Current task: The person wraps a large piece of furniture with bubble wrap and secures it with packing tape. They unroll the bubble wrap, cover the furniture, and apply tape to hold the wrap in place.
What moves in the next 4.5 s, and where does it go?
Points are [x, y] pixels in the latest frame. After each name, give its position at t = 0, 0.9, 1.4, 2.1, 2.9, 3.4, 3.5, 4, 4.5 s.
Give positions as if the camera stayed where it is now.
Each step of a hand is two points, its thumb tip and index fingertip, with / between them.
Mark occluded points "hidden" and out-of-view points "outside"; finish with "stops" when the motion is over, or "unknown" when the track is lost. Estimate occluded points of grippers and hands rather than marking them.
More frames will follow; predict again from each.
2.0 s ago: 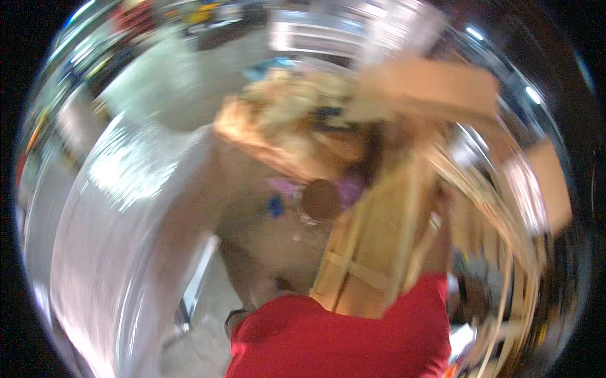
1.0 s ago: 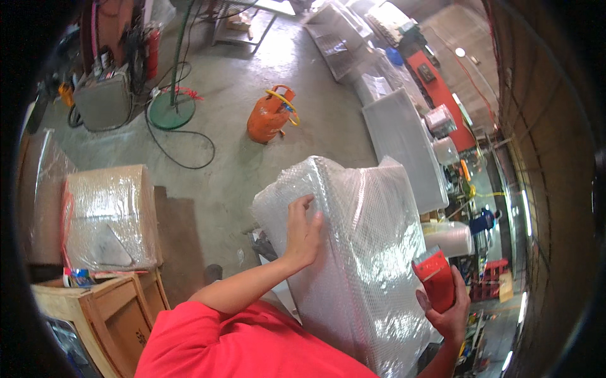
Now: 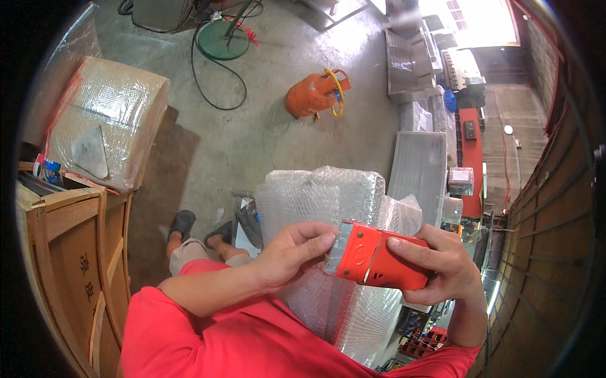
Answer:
red packing tape dispenser: [379, 257] [349, 245] [381, 207] [413, 208] [422, 210] [431, 216] [428, 214] [416, 239] [384, 351]
left hand: [327, 234]/[343, 236] [296, 222]/[314, 219] [282, 184]/[286, 189] [327, 187]/[326, 185] [333, 195]/[336, 185] [355, 222]/[363, 195] [364, 234]/[375, 202] [358, 256]/[357, 202] [278, 335]/[266, 307]
right hand: [410, 283]/[390, 243] [390, 281]/[348, 234] [425, 242]/[386, 196] [449, 244]/[416, 199] [457, 246]/[427, 201] [462, 249]/[436, 208] [454, 246]/[428, 208] [428, 268]/[421, 243] [371, 365]/[391, 351]

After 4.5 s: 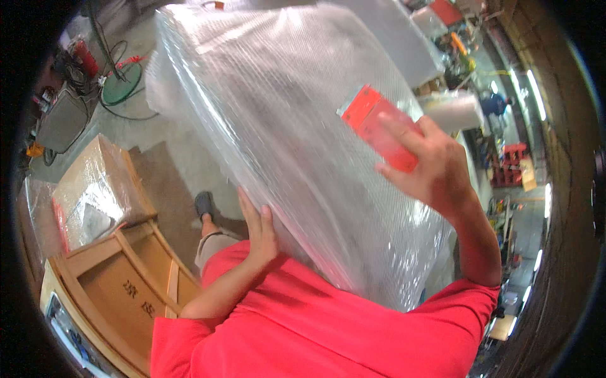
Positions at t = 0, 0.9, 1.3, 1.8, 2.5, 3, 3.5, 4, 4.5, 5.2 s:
red packing tape dispenser: [383, 128] [412, 242] [408, 238] [429, 234] [415, 228] [409, 228] [410, 228] [424, 236] [414, 309] [399, 344]
large bubble wrap sheet: [294, 151] [294, 151] [294, 151] [195, 96] [213, 191] [253, 265] [316, 244] [320, 226] [320, 214] [306, 176]
left hand: [271, 208]/[244, 188] [259, 253]/[240, 250] [232, 249]/[208, 248] [203, 164]/[186, 158] [251, 276]/[240, 274] [316, 330]/[310, 329] [381, 329]/[373, 325] [388, 337]/[380, 330] [389, 333]/[382, 332] [386, 339]/[363, 331]
right hand: [392, 165]/[389, 119] [407, 252]/[422, 244] [406, 252]/[421, 243] [426, 251]/[443, 238] [415, 237]/[430, 224] [405, 237]/[424, 223] [405, 235]/[425, 223] [422, 244]/[441, 227] [433, 311]/[422, 300] [424, 344]/[397, 345]

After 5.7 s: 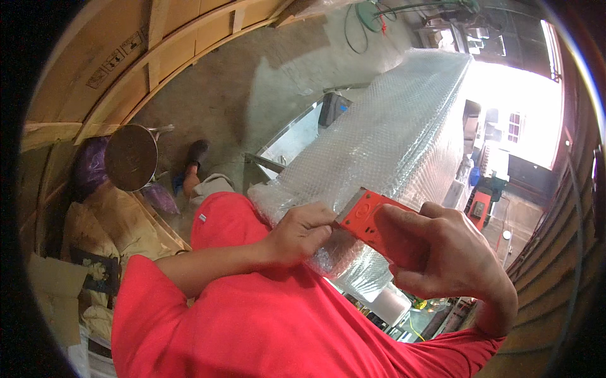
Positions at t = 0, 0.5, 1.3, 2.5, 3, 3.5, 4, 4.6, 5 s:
red packing tape dispenser: [381, 225] [428, 264] [445, 233] [449, 148] [456, 108] [482, 100] [441, 47] [431, 32] [409, 25]
left hand: [322, 233]/[339, 227] [327, 239]/[347, 228] [363, 235]/[346, 207] [411, 108]/[412, 126] [432, 82]/[429, 93] [445, 52]/[442, 57] [416, 61]/[415, 64] [435, 47]/[425, 41] [432, 37]/[429, 36]
right hand: [409, 277]/[395, 211] [446, 311]/[437, 251] [439, 274]/[458, 225] [453, 206]/[469, 140] [456, 141]/[468, 104] [479, 110]/[493, 102] [437, 41]/[449, 57] [424, 19]/[436, 34] [404, 11]/[410, 20]

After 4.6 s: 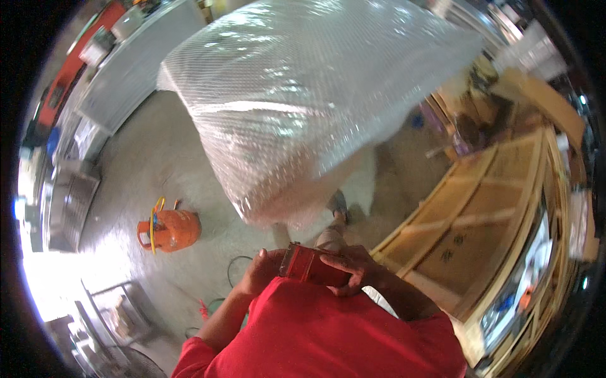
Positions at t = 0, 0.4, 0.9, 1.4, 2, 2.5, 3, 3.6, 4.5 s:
red packing tape dispenser: [314, 266] [303, 282] [294, 213] [294, 214] [276, 212] [346, 230] [403, 166] [446, 123] [435, 80]
large bubble wrap sheet: [303, 113] [303, 113] [303, 113] [303, 113] [260, 110] [291, 65] [294, 96] stops
left hand: [270, 250]/[295, 251] [291, 266]/[293, 267] [281, 164]/[294, 142] [258, 160]/[261, 130] [278, 203]/[282, 191] [255, 217]/[250, 210] [339, 181]/[328, 183] [441, 107]/[437, 109] [458, 29]/[458, 25]
right hand: [330, 289]/[324, 259] [313, 305]/[316, 287] [297, 231]/[301, 210] [300, 232]/[296, 210] [279, 226]/[274, 210] [338, 241]/[342, 231] [393, 187]/[407, 168] [444, 141]/[454, 126] [435, 95]/[441, 80]

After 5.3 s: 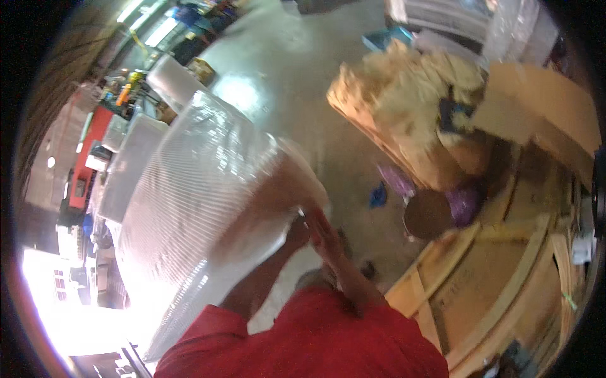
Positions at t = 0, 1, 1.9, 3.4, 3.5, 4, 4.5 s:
red packing tape dispenser: [313, 223] [319, 274] [242, 336] [241, 352] [246, 355] [261, 375] [257, 365]
left hand: [311, 222]/[310, 217] [303, 263]/[304, 261] [212, 335]/[212, 332] [241, 358]/[245, 353] [238, 358]/[246, 355] [247, 348]/[265, 356] [226, 351]/[229, 346]
right hand: [315, 241]/[316, 218] [322, 288]/[325, 263] [247, 347]/[243, 336] [248, 364]/[247, 349] [251, 367]/[251, 350] outside/[259, 366] [266, 376]/[255, 359]

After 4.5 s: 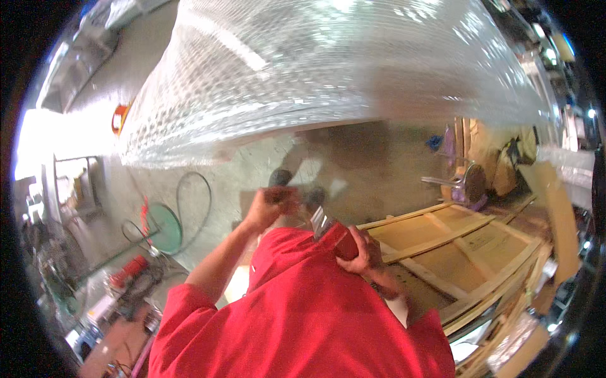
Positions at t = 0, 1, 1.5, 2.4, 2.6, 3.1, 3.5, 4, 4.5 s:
red packing tape dispenser: [335, 236] [280, 126] [279, 127] [281, 141] [281, 159] [344, 170] [368, 165] [378, 111] [376, 116]
left hand: [292, 199]/[296, 192] [279, 106]/[282, 104] [281, 137]/[291, 135] [292, 123]/[295, 124] [290, 118]/[291, 116] [320, 130]/[315, 137] [367, 135]/[364, 135] [384, 93]/[384, 90] [389, 107]/[391, 104]
right hand: [337, 257]/[348, 226] [271, 147]/[288, 122] [274, 148]/[286, 123] [267, 136]/[273, 125] [267, 160]/[271, 158] [329, 183]/[352, 164] [358, 181]/[378, 161] [367, 128]/[387, 107] [366, 129]/[385, 109]

